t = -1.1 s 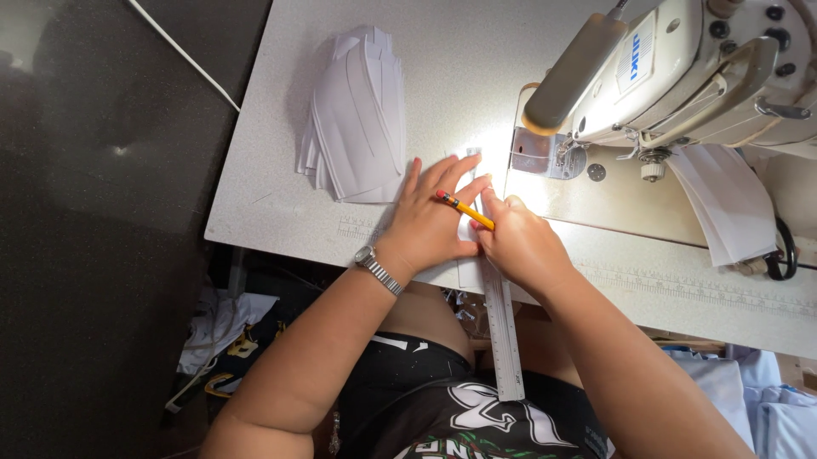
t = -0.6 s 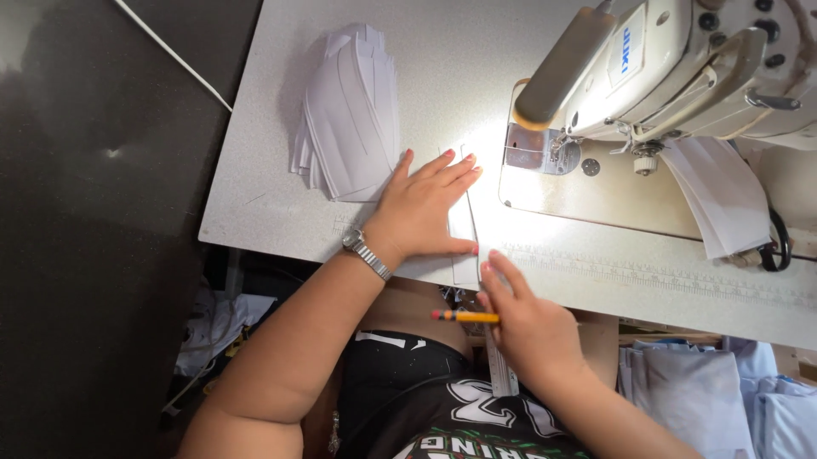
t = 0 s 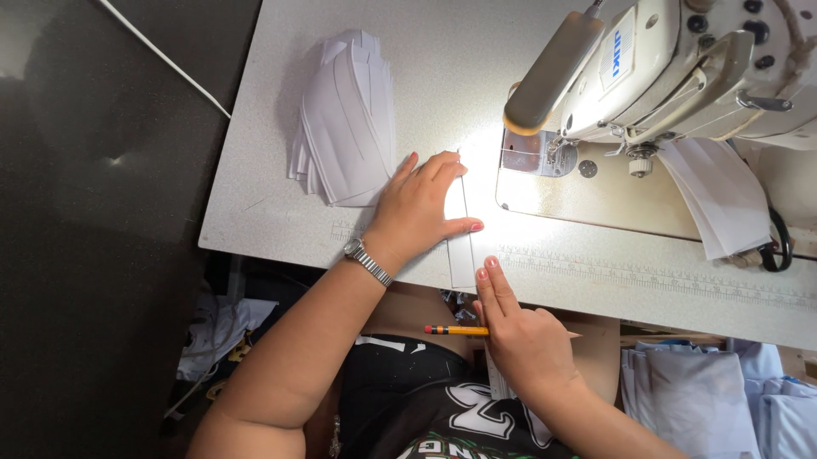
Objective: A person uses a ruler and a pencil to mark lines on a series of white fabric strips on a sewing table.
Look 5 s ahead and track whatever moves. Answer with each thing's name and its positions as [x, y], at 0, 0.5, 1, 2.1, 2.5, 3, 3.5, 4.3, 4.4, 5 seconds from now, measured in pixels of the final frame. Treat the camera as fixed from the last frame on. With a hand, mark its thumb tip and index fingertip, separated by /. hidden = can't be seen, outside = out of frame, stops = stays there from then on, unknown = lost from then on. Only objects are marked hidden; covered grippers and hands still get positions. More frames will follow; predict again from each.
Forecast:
yellow pencil: [495, 331] [494, 331] [502, 312] [657, 273] [594, 269] [553, 295] [539, 310] [525, 287] [518, 256] [518, 252]
clear ruler: [488, 273] [485, 274] [490, 274] [466, 271] stops
left hand: [479, 228]/[463, 171] [466, 201]/[468, 167] [461, 193]/[461, 175] [463, 248]/[451, 174] [461, 255]/[451, 173] [462, 252]/[449, 178] stops
right hand: [480, 302]/[483, 271] [480, 301]/[482, 271] [471, 299]/[496, 261] [661, 233]/[598, 237] [568, 244]/[567, 230] [520, 273]/[520, 263] [508, 290]/[508, 285] [497, 265]/[499, 267] [495, 235]/[495, 242] [492, 233]/[496, 240]

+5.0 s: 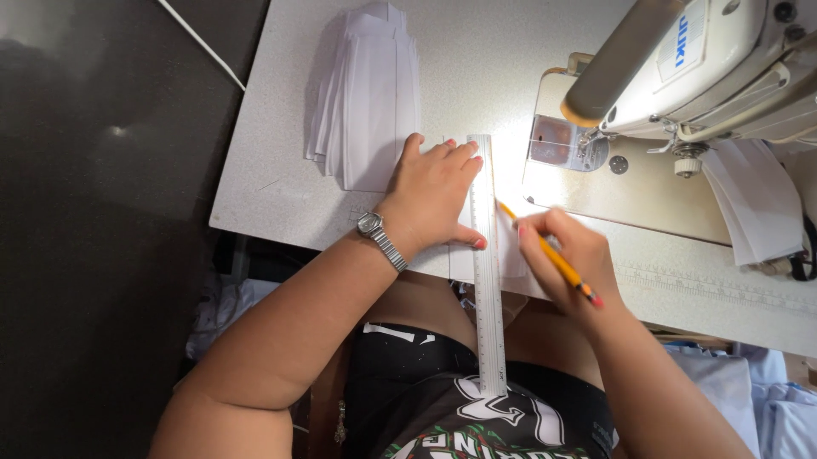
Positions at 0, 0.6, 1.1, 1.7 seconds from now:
yellow pencil: [546, 249] [533, 186] [549, 183] [559, 350]
clear ruler: [486, 265] [486, 264] [487, 266] [523, 259]
left hand: [490, 246]/[478, 164] [488, 242]/[478, 165] [489, 245]/[478, 162] [489, 224]/[465, 149]
right hand: [520, 228]/[522, 235] [514, 172]/[511, 177] [531, 160]/[519, 160] [518, 355]/[546, 277]

